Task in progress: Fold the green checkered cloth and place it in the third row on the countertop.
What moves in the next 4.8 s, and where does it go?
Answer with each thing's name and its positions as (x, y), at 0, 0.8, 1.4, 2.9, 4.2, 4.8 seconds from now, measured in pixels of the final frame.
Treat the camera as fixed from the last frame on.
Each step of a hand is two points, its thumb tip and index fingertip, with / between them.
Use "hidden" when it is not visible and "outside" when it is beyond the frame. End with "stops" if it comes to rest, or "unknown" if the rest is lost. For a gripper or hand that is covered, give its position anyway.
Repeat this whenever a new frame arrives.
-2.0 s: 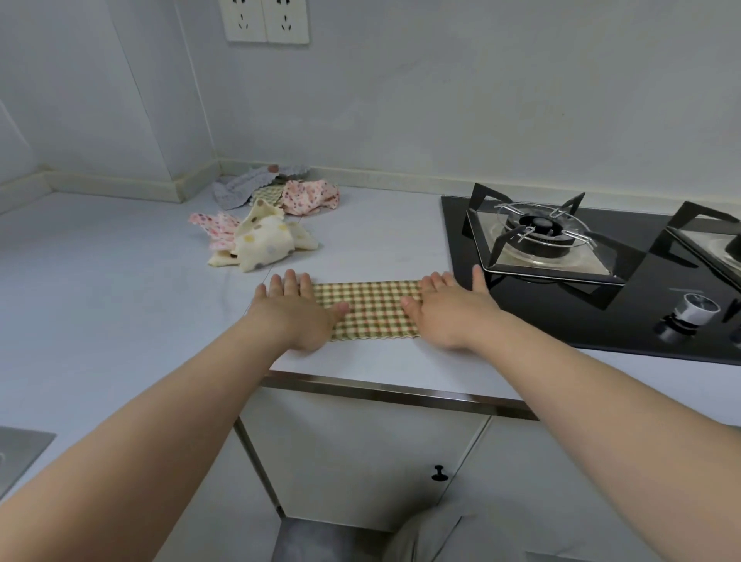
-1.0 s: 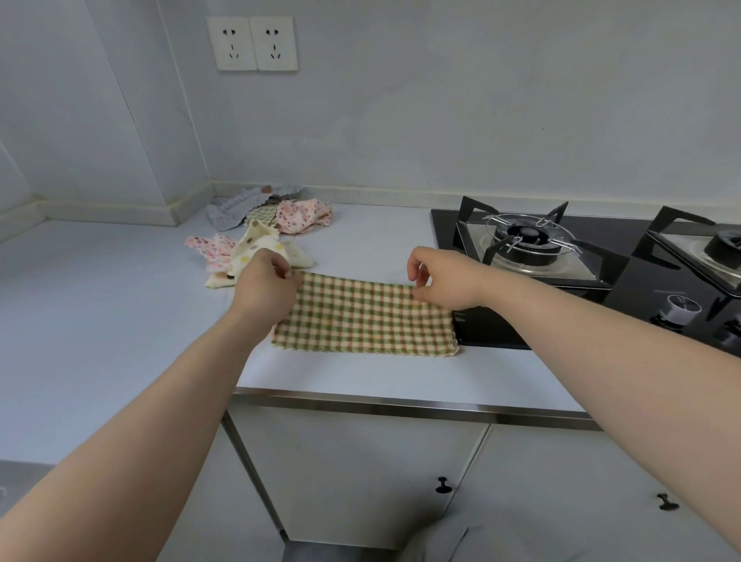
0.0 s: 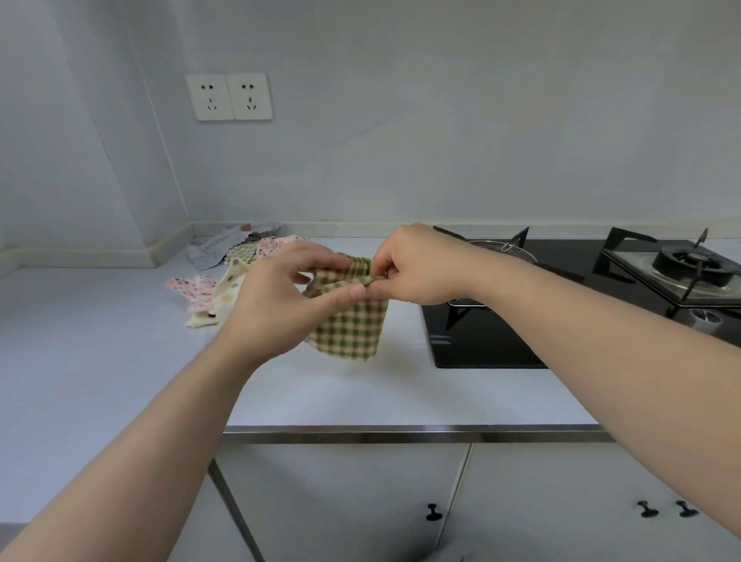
green checkered cloth: (347, 317) (349, 318) (336, 348) (653, 411) outside outside
left hand: (362, 287)/(353, 265) (345, 278)/(344, 275) (323, 288)/(328, 282) (560, 353)/(567, 341) outside outside
right hand: (361, 287)/(388, 294) (362, 284)/(379, 295) (333, 324)/(362, 317) (662, 362)/(688, 349) outside outside

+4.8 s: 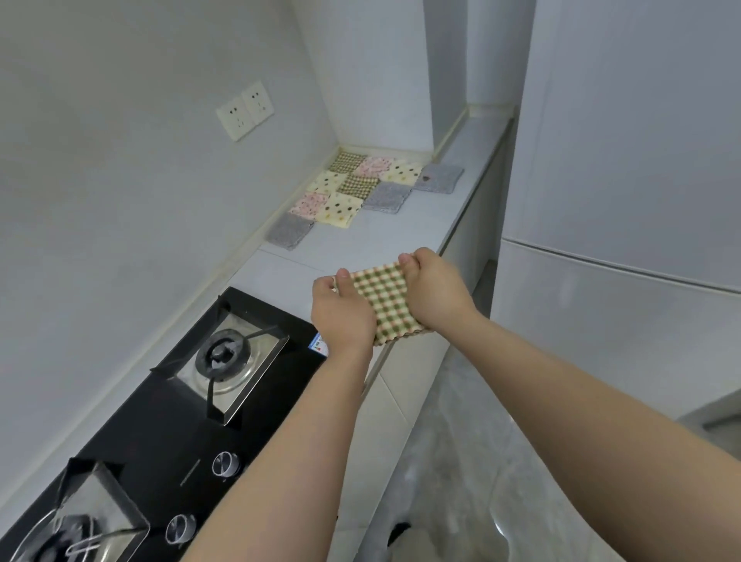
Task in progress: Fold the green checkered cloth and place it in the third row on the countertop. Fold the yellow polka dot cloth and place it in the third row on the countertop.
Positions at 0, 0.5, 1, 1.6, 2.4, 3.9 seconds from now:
green checkered cloth: (384, 304) (377, 232) (360, 196) (353, 195) (363, 216) hidden
left hand: (336, 268)/(344, 282) (358, 251)/(352, 247) (354, 234)/(351, 227) (356, 238)/(352, 226) (375, 292)/(376, 282) outside
right hand: (406, 250)/(407, 272) (398, 233)/(402, 227) (383, 216)/(378, 213) (376, 227)/(369, 219) (417, 284)/(399, 275) outside

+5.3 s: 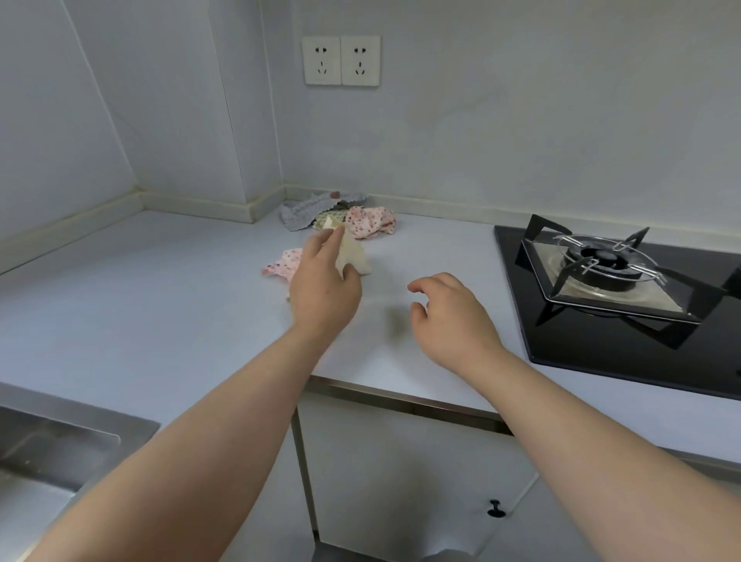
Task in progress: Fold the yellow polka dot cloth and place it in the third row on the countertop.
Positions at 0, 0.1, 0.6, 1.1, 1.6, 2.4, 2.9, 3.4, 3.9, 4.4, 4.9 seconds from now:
yellow polka dot cloth: (347, 254) (364, 235) (538, 297) outside outside (607, 317) (499, 391) (465, 349) (464, 321) stops
left hand: (347, 266)/(339, 224) (362, 252)/(363, 200) (470, 202)/(485, 149) (629, 215)/(619, 149) (618, 264)/(570, 243) (438, 247)/(468, 249) (373, 345)/(351, 364) (397, 316)/(394, 302) (380, 282)/(394, 270) (403, 256)/(404, 261) (398, 245)/(408, 249)
right hand: (418, 299)/(410, 282) (423, 293)/(418, 269) (502, 286)/(515, 229) (697, 279)/(681, 248) (738, 199)/outside (630, 297)/(575, 286) (525, 372)/(513, 352) (508, 337)/(513, 324) (509, 315)/(504, 286) (522, 321)/(529, 291) (530, 308)/(536, 302)

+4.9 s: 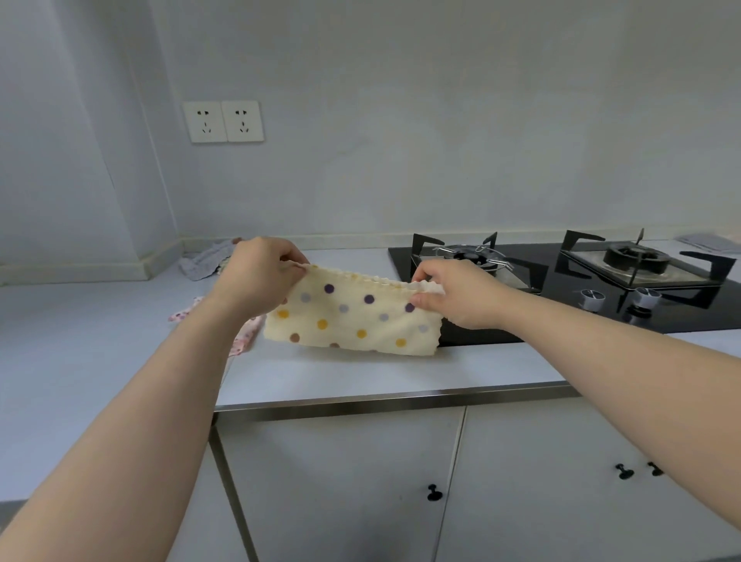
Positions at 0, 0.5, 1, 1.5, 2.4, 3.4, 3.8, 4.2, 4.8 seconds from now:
yellow polka dot cloth: (353, 312) (357, 314) (354, 319) (355, 294) (359, 346) (344, 353) (345, 354) (342, 349) (360, 337)
left hand: (296, 265)/(305, 268) (292, 283)/(304, 276) (292, 295)/(298, 293) (296, 299)/(299, 296) (358, 351)/(347, 327) (302, 339)/(278, 327) (277, 331)/(278, 337) (276, 309)/(276, 302) (271, 295)/(306, 294)
right hand: (411, 297)/(414, 292) (413, 292)/(415, 291) (411, 298)/(415, 295) (413, 304)/(408, 304) (393, 365)/(391, 366) (379, 331)/(405, 317) (399, 330)/(391, 324) (375, 322)/(387, 331) (416, 296)/(380, 312)

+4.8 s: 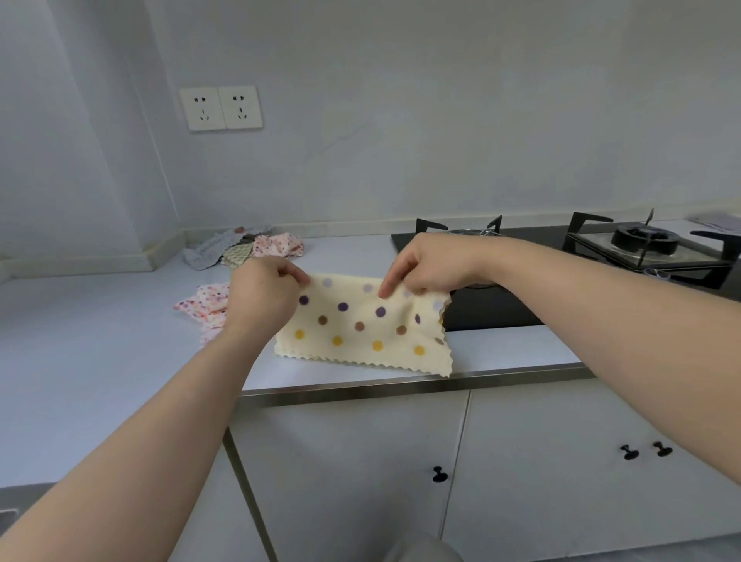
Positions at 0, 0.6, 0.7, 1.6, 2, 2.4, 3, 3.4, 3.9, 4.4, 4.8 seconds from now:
yellow polka dot cloth: (362, 322) (364, 308) (364, 306) (362, 334) (371, 322) (379, 325) (555, 404) (656, 410) outside outside outside
left hand: (273, 283)/(308, 281) (346, 254)/(356, 266) (373, 248)/(364, 273) (340, 295)/(344, 288) (344, 289)/(340, 277) (356, 273)/(344, 273) (484, 367)/(485, 364) (573, 359)/(583, 361) (730, 339)/(738, 341) outside outside
right hand: (418, 280)/(382, 297) (375, 285)/(391, 289) (377, 280)/(391, 285) (361, 284)/(354, 269) (388, 286)/(380, 264) (394, 282)/(394, 270) (526, 342)/(518, 320) (666, 366)/(631, 316) outside outside outside

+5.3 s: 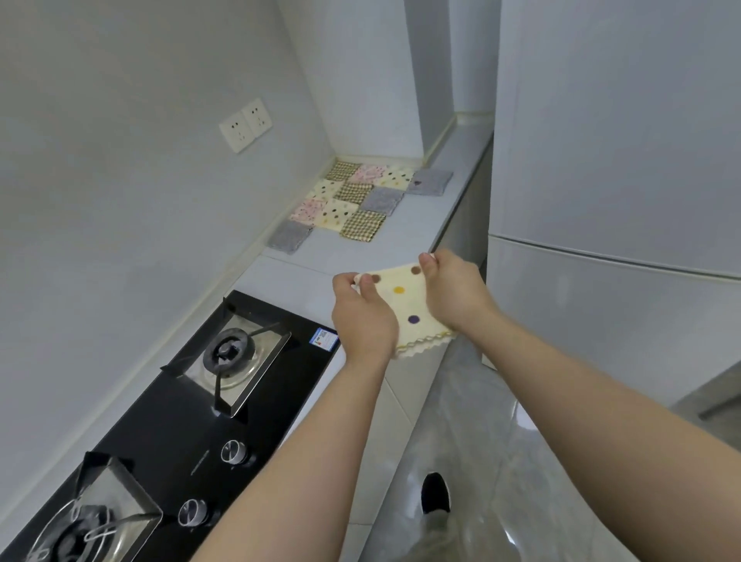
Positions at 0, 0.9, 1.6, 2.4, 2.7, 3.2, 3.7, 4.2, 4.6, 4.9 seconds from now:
yellow polka dot cloth: (406, 308) (403, 269) (374, 269) (335, 271) (318, 258) (315, 256) (316, 253) (316, 249) (316, 249) hidden
left hand: (359, 277)/(366, 279) (365, 233)/(370, 238) (340, 237)/(345, 240) (341, 264)/(334, 257) (321, 256)/(317, 245) (321, 256)/(314, 241) (327, 251)/(318, 239) (302, 325)/(300, 321) (240, 433)/(239, 422) outside
right hand: (427, 252)/(427, 270) (400, 220)/(403, 231) (363, 215)/(370, 224) (357, 256)/(344, 255) (335, 243)/(326, 242) (346, 231)/(334, 229) (348, 241)/(346, 233) (299, 295)/(302, 299) (255, 399)/(263, 405) (168, 560)/outside

